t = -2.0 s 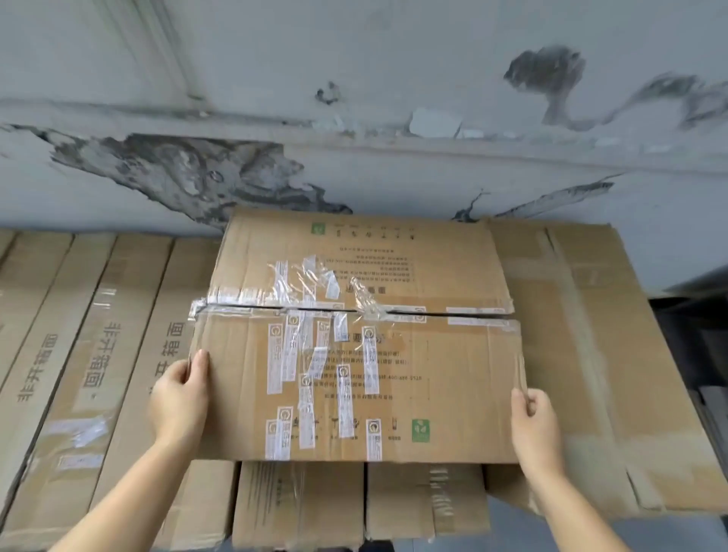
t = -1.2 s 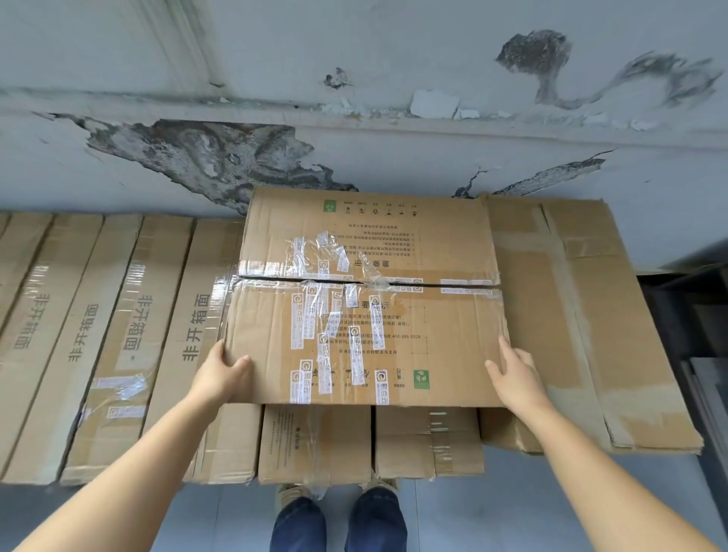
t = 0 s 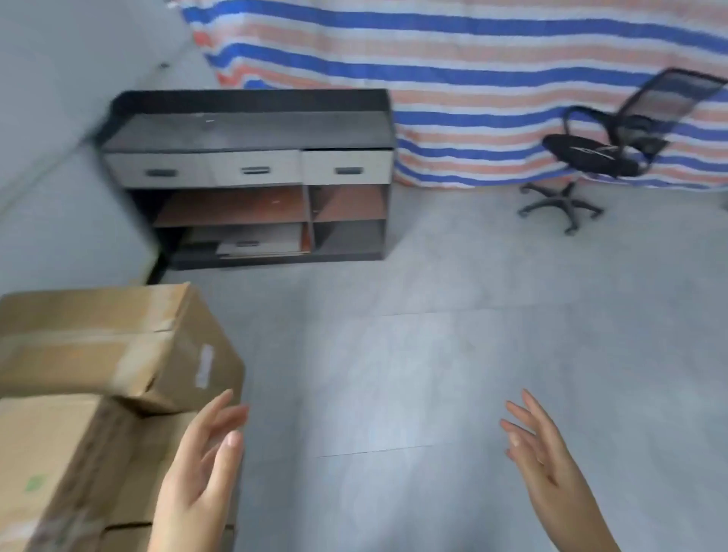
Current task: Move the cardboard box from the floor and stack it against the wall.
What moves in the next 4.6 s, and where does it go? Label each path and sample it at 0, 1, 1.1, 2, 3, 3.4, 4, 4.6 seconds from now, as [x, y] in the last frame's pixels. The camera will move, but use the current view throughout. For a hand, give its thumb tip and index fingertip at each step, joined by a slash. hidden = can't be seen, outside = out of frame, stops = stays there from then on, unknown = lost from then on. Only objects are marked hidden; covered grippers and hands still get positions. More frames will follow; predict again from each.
left hand: [237, 427]/[240, 391] outside outside outside outside outside outside outside
right hand: [509, 436]/[517, 386] outside outside outside outside outside outside outside

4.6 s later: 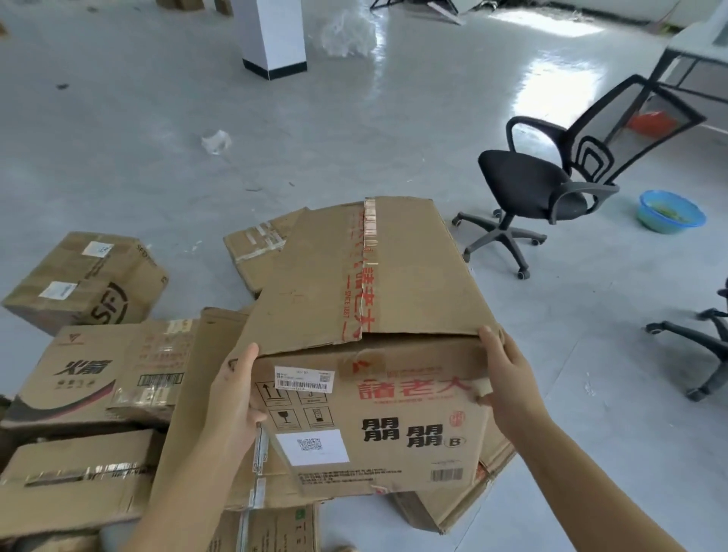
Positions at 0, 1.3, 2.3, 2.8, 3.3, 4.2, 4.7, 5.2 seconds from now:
tall cardboard box with red print and red tape: [370, 347] outside hidden hidden hidden hidden hidden hidden
right hand: [486, 325]/[476, 319] outside unknown

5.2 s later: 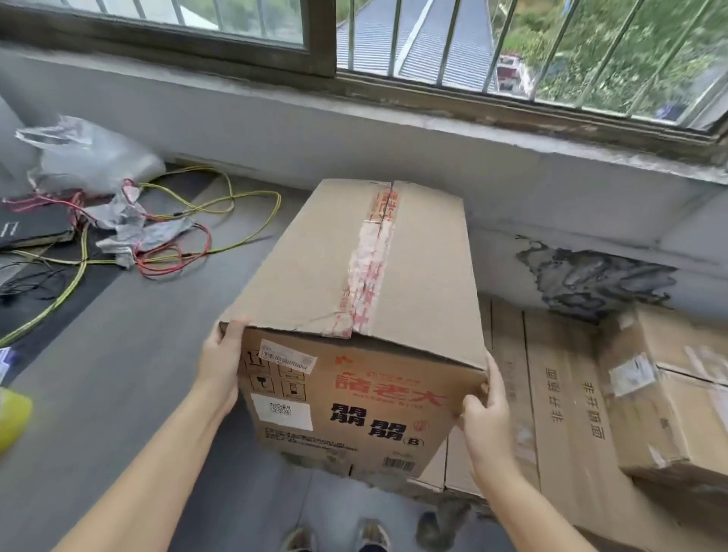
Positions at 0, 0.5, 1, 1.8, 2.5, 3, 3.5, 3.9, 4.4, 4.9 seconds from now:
tall cardboard box with red print and red tape: [362, 330] [356, 299] [362, 283] [343, 320] hidden hidden hidden hidden hidden hidden
left hand: [246, 313]/[251, 313] [255, 332]/[259, 340] [267, 306]/[269, 319] [251, 441]/[264, 418] unknown
right hand: [467, 395]/[477, 344] [446, 377]/[454, 360] [449, 354]/[455, 336] outside unknown

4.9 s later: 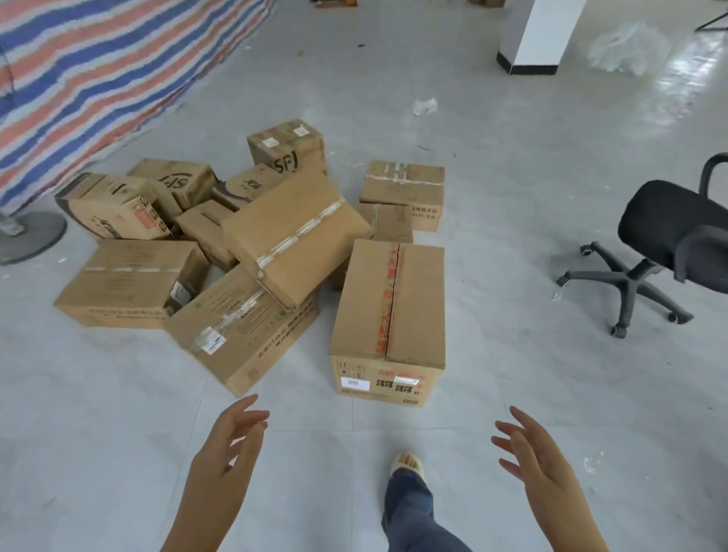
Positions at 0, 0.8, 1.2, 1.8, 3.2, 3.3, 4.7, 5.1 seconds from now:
tall cardboard box with red print and red tape: [389, 321] [394, 304] [397, 310] [406, 298] outside outside hidden hidden
left hand: [265, 426]/[268, 401] [343, 336]/[335, 338] [341, 331]/[337, 331] [331, 259]/[334, 259] unknown
right hand: [502, 424]/[503, 408] [434, 349]/[446, 348] [444, 339]/[445, 342] [472, 271]/[461, 272] outside outside unknown

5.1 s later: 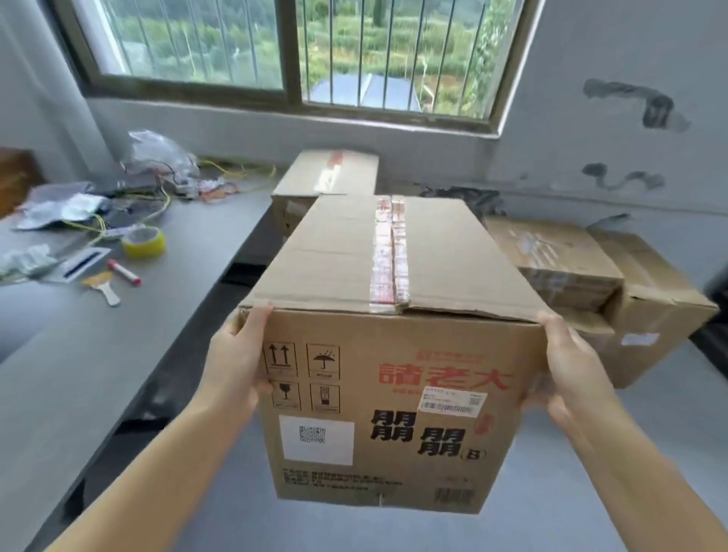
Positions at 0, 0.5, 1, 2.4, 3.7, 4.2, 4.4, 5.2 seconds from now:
tall cardboard box with red print and red tape: [389, 353] [375, 86] [328, 53] [315, 98] hidden hidden hidden hidden
left hand: [265, 296]/[275, 300] [273, 66]/[279, 71] [255, 39]/[257, 40] [265, 111]/[264, 98] [496, 487]/[531, 514] unknown
right hand: [542, 309]/[523, 301] [488, 60]/[475, 63] [405, 51]/[400, 54] [362, 110]/[368, 104] outside unknown

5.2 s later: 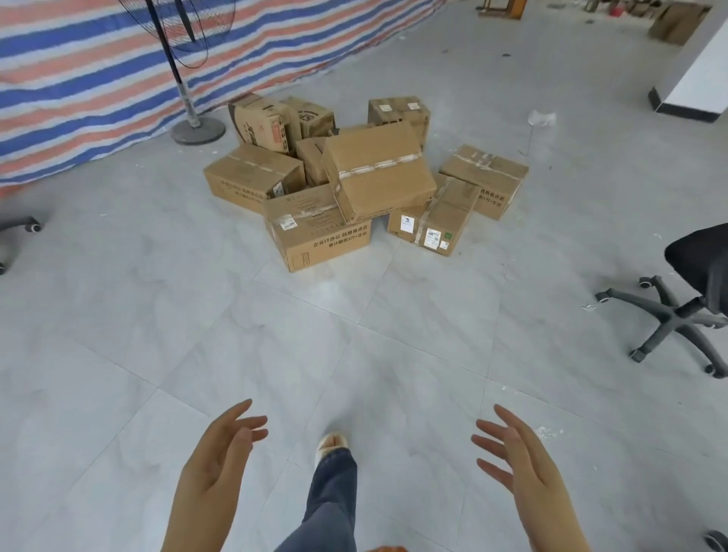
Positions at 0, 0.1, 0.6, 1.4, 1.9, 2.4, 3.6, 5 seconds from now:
wide plain cardboard box with a white taped seam: [379, 171] [379, 171] [379, 171] [379, 171] [379, 171] [378, 168] [369, 115] [181, 276]
left hand: [255, 425]/[260, 404] [261, 360]/[273, 343] [347, 190]/[352, 184] [362, 113]/[367, 102] [359, 142]/[358, 145] [355, 188]/[348, 194] [350, 133]/[352, 134] [282, 371]/[290, 351]
right hand: [505, 430]/[488, 406] [489, 370]/[479, 361] [513, 193]/[508, 221] [474, 101]/[471, 106] [435, 124]/[433, 127] [427, 170]/[428, 175] [398, 87]/[402, 90] [122, 198]/[140, 190]

